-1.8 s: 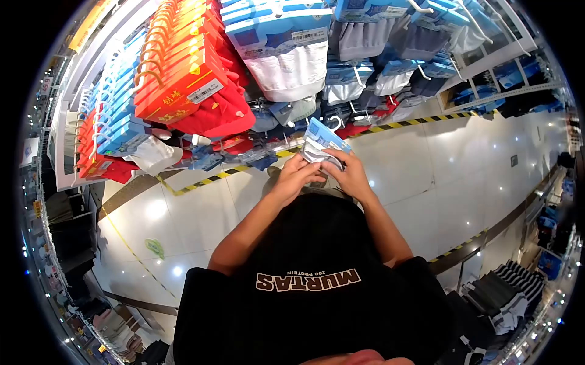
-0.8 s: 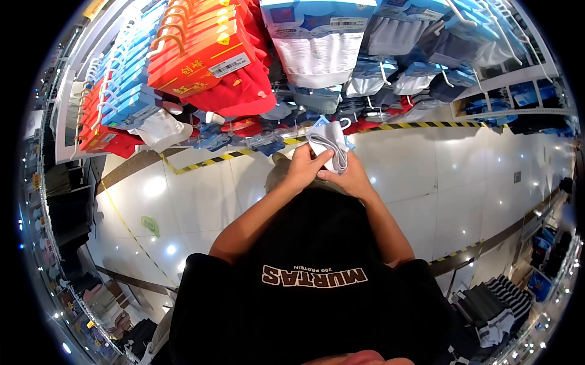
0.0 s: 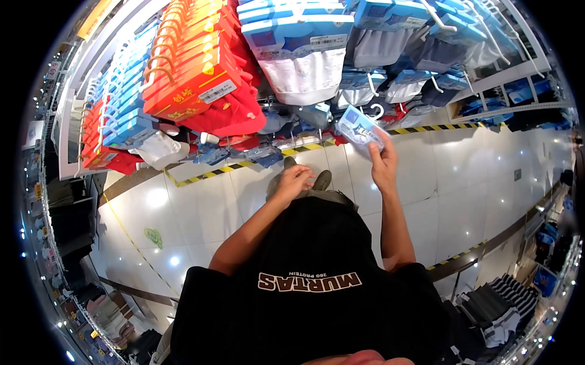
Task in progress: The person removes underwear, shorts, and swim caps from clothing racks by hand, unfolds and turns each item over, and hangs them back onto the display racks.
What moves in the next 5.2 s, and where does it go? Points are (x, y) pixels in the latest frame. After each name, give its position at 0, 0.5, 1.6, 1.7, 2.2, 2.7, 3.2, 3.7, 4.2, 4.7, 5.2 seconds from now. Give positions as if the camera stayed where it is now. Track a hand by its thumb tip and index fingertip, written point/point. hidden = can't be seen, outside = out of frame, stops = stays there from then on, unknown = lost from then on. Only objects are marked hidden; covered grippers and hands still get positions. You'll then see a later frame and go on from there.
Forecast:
white patterned underwear on blue card: (360, 130) (369, 103) (361, 94) stops
light grey underwear on blue card: (406, 87) (406, 87) (406, 87) (406, 87) (407, 88) (432, 130) (409, 133) (412, 132) (412, 133) (407, 129) (428, 115)
left hand: (310, 171)/(312, 171) (308, 159)/(310, 160) (320, 139)/(321, 141) (332, 137)/(333, 140) (371, 145)/(372, 148) (423, 154)/(407, 125) (413, 133)/(408, 130) (417, 135)/(417, 135) (420, 133)/(418, 132) (408, 135)/(408, 134) (399, 139)/(396, 146)
right hand: (369, 145)/(376, 126) (382, 106)/(385, 95) (417, 93)/(426, 91) (422, 85)/(437, 80) (421, 88)/(421, 84) (445, 123)/(441, 118) (424, 145)/(419, 138) (423, 136)/(418, 139) (423, 139)/(418, 138) (418, 135)/(415, 133) (445, 114)/(443, 102)

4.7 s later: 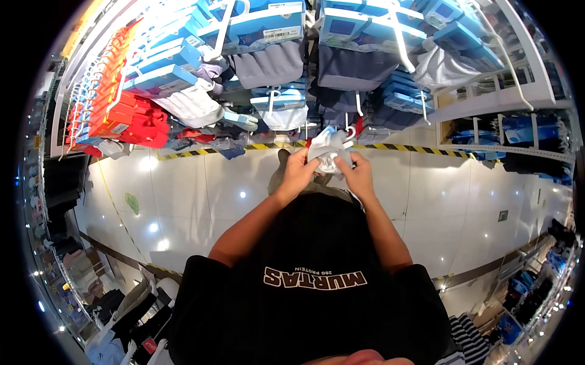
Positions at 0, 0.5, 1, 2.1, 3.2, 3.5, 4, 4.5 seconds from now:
light grey underwear on blue card: (329, 151) (353, 139) (350, 115) (346, 104) stops
navy underwear on blue card: (402, 113) (402, 113) (402, 113) (403, 124) (341, 151) (339, 155) (336, 159) (342, 157)
left hand: (321, 158)/(323, 157) (318, 160)/(316, 167) (320, 165)/(317, 171) (319, 172)/(316, 177) (333, 156)/(338, 153) (332, 163)/(336, 162) (335, 159)/(337, 160) (321, 161)/(321, 168)
right hand: (336, 160)/(339, 157) (374, 140)/(375, 126) (364, 111)/(368, 99) (417, 129)/(420, 126) (339, 177)/(345, 154) (351, 160)/(348, 159) (339, 175)/(342, 164) (351, 165)/(351, 162)

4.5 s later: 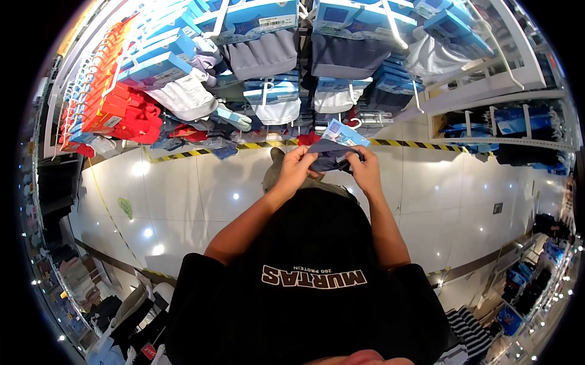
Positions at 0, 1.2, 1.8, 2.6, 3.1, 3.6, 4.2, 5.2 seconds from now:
navy underwear on blue card: (336, 148) (399, 104) stops
larger white underwear on blue card: (444, 47) (444, 47) (444, 47) (480, 141) (370, 138) (345, 143) (338, 150) (346, 143)
left hand: (316, 152)/(316, 159) (302, 163)/(303, 166) (258, 190)/(258, 194) (307, 152)/(306, 151) (347, 147)/(351, 146) (336, 152)/(342, 144) (334, 148)/(335, 151) (328, 154)/(319, 163)
right hand: (346, 156)/(345, 153) (410, 111)/(414, 105) (456, 75)/(479, 70) (513, 156)/(512, 126) (402, 132)/(412, 114) (351, 156)/(353, 147) (337, 172)/(342, 156) (356, 150)/(354, 150)

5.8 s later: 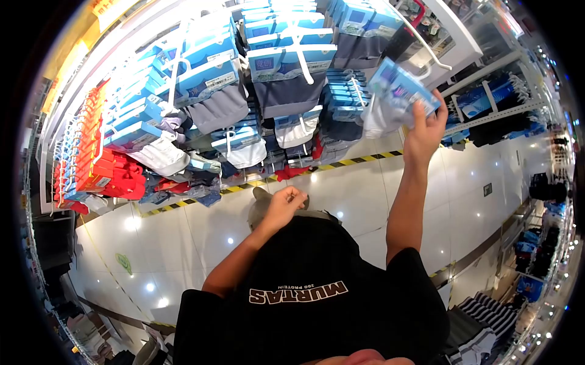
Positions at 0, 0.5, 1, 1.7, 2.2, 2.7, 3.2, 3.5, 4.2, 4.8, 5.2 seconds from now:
larger white underwear on blue card: (395, 99) (374, 51) (371, 45) stops
dark grey underwear on blue card: (290, 83) (290, 83) (290, 83) (343, 134) (319, 163) (309, 174) (313, 177) (306, 178) (321, 166) (295, 78) (301, 70)
left hand: (305, 194)/(303, 198) (299, 192)/(298, 196) (299, 194)/(297, 199) (301, 194)/(297, 182) (286, 172)/(292, 172) (305, 187)/(303, 173) (299, 185)/(302, 178) (304, 186)/(306, 183) (295, 180)/(296, 177) (288, 189)/(289, 189) (270, 197)/(273, 196)
right hand: (419, 102)/(430, 91) (399, 43)/(399, 36) (338, 73)/(357, 52) (373, 106)/(365, 90) (349, 149)/(350, 133) (312, 195)/(316, 175) (328, 179)/(325, 178) (308, 192)/(311, 180) (340, 165)/(340, 150) (308, 59)/(321, 37) (306, 114)/(321, 92)

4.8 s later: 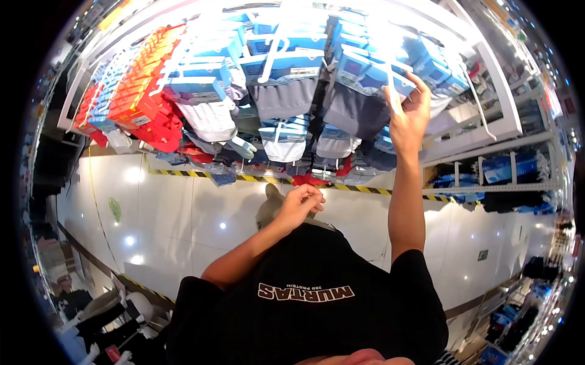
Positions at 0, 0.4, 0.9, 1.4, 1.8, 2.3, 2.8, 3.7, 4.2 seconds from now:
purple-grey underwear on blue card: (283, 87) (283, 87) (277, 82) (286, 161) (273, 194) (247, 188) (252, 188) (249, 196) (255, 198)
left hand: (319, 196)/(320, 196) (300, 197)/(302, 197) (256, 194)/(260, 194) (254, 214)/(254, 175) (248, 202)/(256, 197) (231, 191)/(236, 187) (237, 197)/(247, 195) (236, 201)/(244, 204) (234, 202)/(239, 208)
right hand: (387, 89)/(403, 74) (367, 135)/(388, 121) (282, 75)/(303, 52) (294, 148)/(307, 133) (284, 196)/(291, 179) (247, 197)/(250, 196) (239, 205)/(249, 192) (238, 213)/(249, 201) (257, 201)/(260, 200)

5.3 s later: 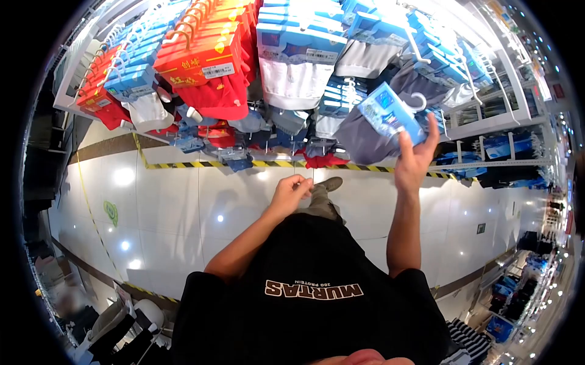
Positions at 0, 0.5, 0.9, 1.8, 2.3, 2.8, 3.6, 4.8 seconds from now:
purple-grey underwear on blue card: (379, 126) (376, 63) (370, 58) (370, 58) hidden hidden hidden hidden
left hand: (309, 181)/(310, 188) (305, 184)/(306, 190) (250, 216)/(249, 223) (365, 176)/(362, 176) (474, 153)/(475, 134) (464, 204)/(464, 198) (502, 193)/(501, 190) (541, 183)/(539, 177)
right hand: (404, 131)/(424, 113) (401, 53)/(404, 45) (378, 109)/(383, 100) (375, 231)/(375, 233) (396, 242)/(394, 243) (402, 246)/(399, 247) (449, 234)/(446, 235) (468, 237)/(465, 238)

